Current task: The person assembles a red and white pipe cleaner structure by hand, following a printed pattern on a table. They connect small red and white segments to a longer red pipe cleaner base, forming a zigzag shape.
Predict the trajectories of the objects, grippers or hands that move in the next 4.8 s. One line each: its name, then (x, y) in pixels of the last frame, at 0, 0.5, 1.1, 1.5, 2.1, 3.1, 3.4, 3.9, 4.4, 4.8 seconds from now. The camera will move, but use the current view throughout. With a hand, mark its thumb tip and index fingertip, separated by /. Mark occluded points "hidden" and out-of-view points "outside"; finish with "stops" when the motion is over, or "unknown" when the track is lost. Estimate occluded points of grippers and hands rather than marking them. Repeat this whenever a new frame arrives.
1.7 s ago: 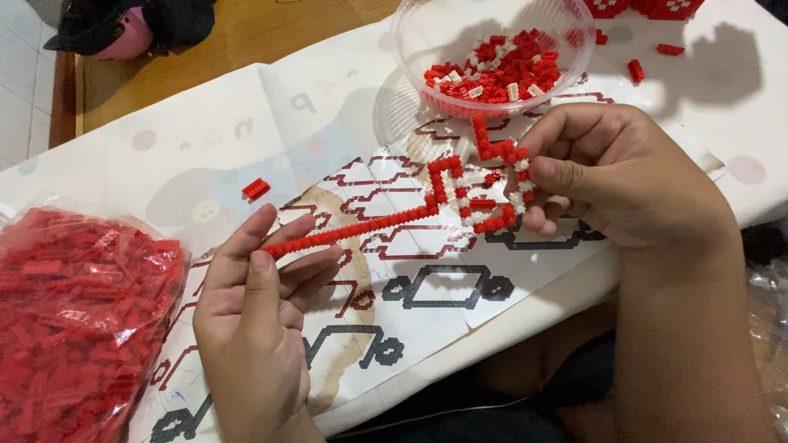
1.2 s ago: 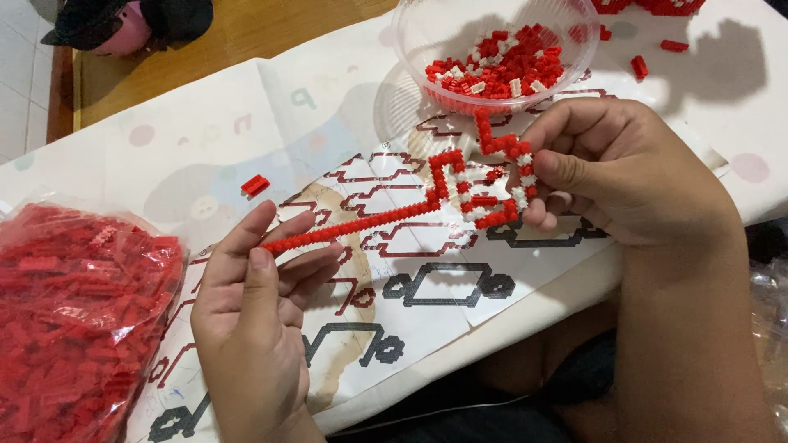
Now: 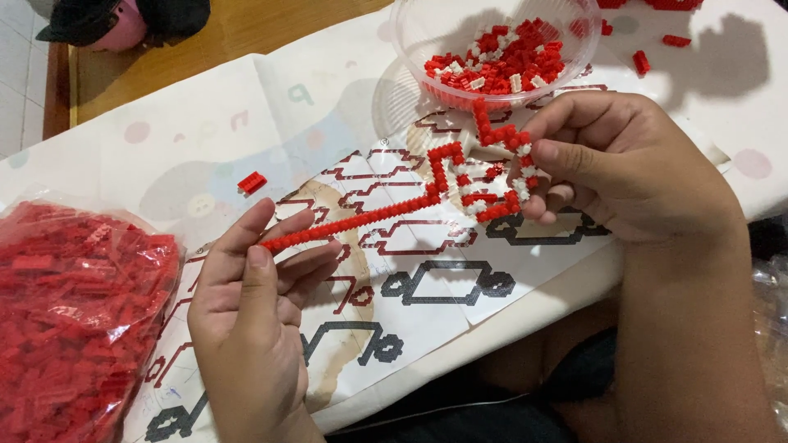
right hand: (535, 153)/(531, 141) (534, 156)/(531, 146) (538, 144)/(533, 146) (539, 146)/(533, 148) (543, 147)/(530, 147) (535, 180)/(527, 150) (532, 175)/(525, 145) (532, 166)/(531, 149) (535, 162)/(535, 149) (539, 162)/(534, 146)

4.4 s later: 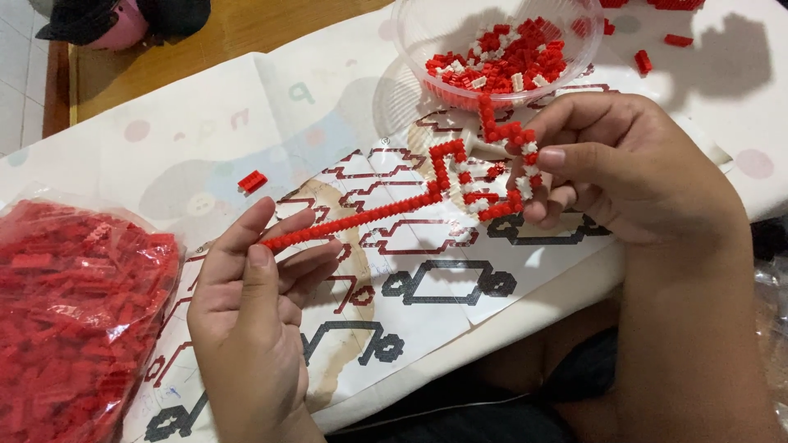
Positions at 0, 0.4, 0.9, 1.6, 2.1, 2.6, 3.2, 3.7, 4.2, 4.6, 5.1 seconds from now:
red and white interlocking block structure: (442, 182) (442, 182) (443, 183) (442, 182) (444, 182) (444, 182) (445, 180) (451, 160) (451, 160) (448, 167) (448, 166)
left hand: (257, 243)/(269, 207) (257, 243)/(267, 206) (257, 243)/(269, 207) (257, 243)/(269, 207) (258, 242)/(270, 207) (258, 243)/(270, 206) (252, 256)/(238, 206) (299, 276)/(222, 229) (377, 270)/(389, 250) (453, 290)/(450, 263) (445, 283)/(444, 260)
right hand: (537, 160)/(536, 148) (540, 160)/(536, 145) (548, 150)/(538, 145) (548, 146)/(537, 142) (570, 114)/(529, 137) (556, 127)/(531, 143) (532, 159)/(532, 145) (546, 144)/(537, 125) (545, 147)/(538, 130) stops

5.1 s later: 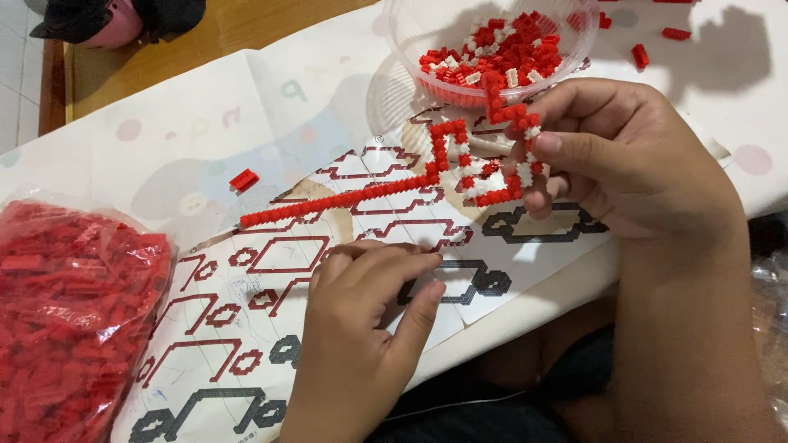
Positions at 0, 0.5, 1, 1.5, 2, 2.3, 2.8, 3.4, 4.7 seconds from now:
left hand: (437, 283)/(436, 259) (437, 289)/(446, 264) (433, 291)/(448, 261) (435, 292)/(444, 262) (434, 291)/(444, 260) (437, 290)/(443, 259) (439, 293)/(438, 260) (440, 294)/(439, 261) (463, 300)/(463, 264)

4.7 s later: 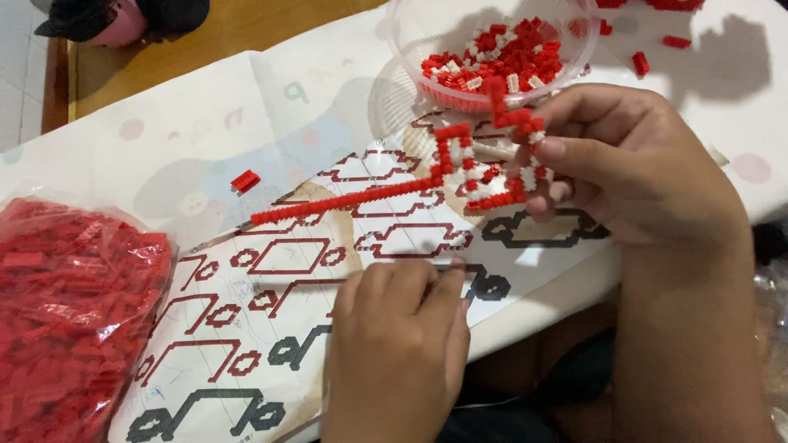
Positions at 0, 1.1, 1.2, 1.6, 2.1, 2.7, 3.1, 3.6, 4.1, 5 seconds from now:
red and white interlocking block structure: (446, 166) (480, 169) (482, 168) (513, 182) (503, 186) (495, 194) (494, 203) (491, 228) (491, 216) (493, 224)
left hand: (461, 305)/(461, 269) (437, 267)/(446, 269) (440, 275)/(445, 267) (448, 277)/(451, 275) (441, 280)/(448, 266) (441, 268)/(449, 257) (449, 287)/(478, 220) (450, 291)/(481, 217) (473, 291)/(512, 238) (464, 286)/(500, 240)
right hand: (535, 150)/(530, 134) (551, 171)/(555, 143) (556, 171)/(557, 141) (592, 189)/(591, 165) (582, 187)/(580, 163) (576, 195)/(572, 168) (572, 202)/(569, 171) (570, 229)/(570, 205) (571, 213)/(570, 189) (573, 219)/(572, 196)

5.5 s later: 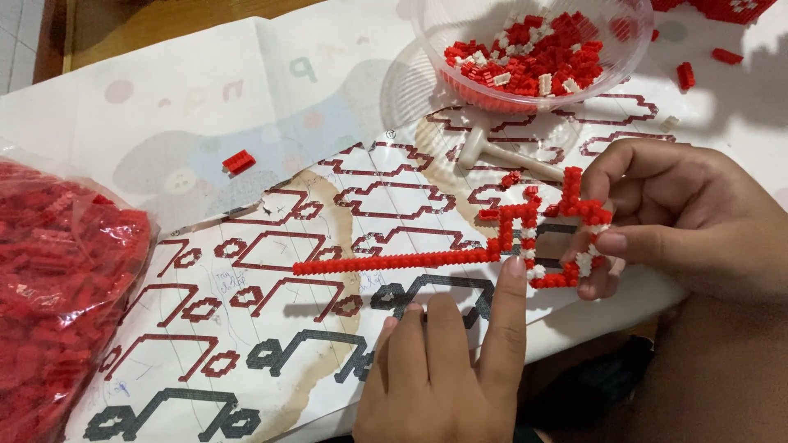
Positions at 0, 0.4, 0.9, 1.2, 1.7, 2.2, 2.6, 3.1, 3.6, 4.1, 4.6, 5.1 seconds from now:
red and white interlocking block structure: (505, 240) (450, 310) (408, 372) (413, 328) (401, 324) (403, 322) (423, 343) (403, 322) (384, 329) stops
left hand: (472, 302)/(512, 255) (412, 390)/(391, 335) (353, 398)/(361, 369) (338, 370)/(359, 350) (332, 367)/(348, 349) (314, 374)/(342, 345) (387, 371)/(401, 347) (374, 371)/(395, 336) (365, 366)/(397, 337) (385, 364)/(413, 350) (384, 364)/(409, 356) (388, 359)/(408, 363)
right hand: (593, 243)/(596, 216) (546, 280)/(539, 250) (509, 319)/(477, 273) (414, 339)/(436, 301) (415, 328)/(434, 309) (415, 322)/(429, 306) (449, 311)/(442, 278) (447, 304)/(437, 296) (427, 339)/(421, 325) (426, 331)/(425, 342) (420, 331)/(419, 339) (410, 334)/(418, 345)

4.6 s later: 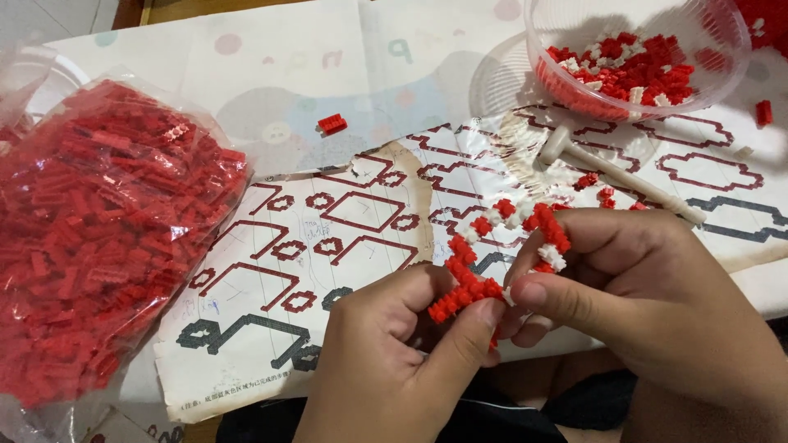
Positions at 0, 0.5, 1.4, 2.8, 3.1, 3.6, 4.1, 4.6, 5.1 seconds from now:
red and white interlocking block structure: (483, 283) (480, 282) (480, 277) (487, 286) (535, 245) (559, 206) (566, 205) (591, 171) (543, 190)
left hand: (493, 302)/(505, 304) (493, 300)/(503, 310) (490, 298)/(496, 304) (506, 313)/(481, 297) (444, 261)/(404, 206) (437, 210)/(411, 159) (451, 225)/(352, 143) (578, 150)/(571, 115) (524, 172)/(534, 173)
right hand: (511, 288)/(501, 298) (502, 288)/(503, 302) (503, 281)/(501, 292) (564, 252)/(560, 249) (641, 197)/(636, 195) (672, 181)/(668, 177) (690, 178)/(683, 178) (724, 188)/(714, 166) (648, 192)/(645, 189)

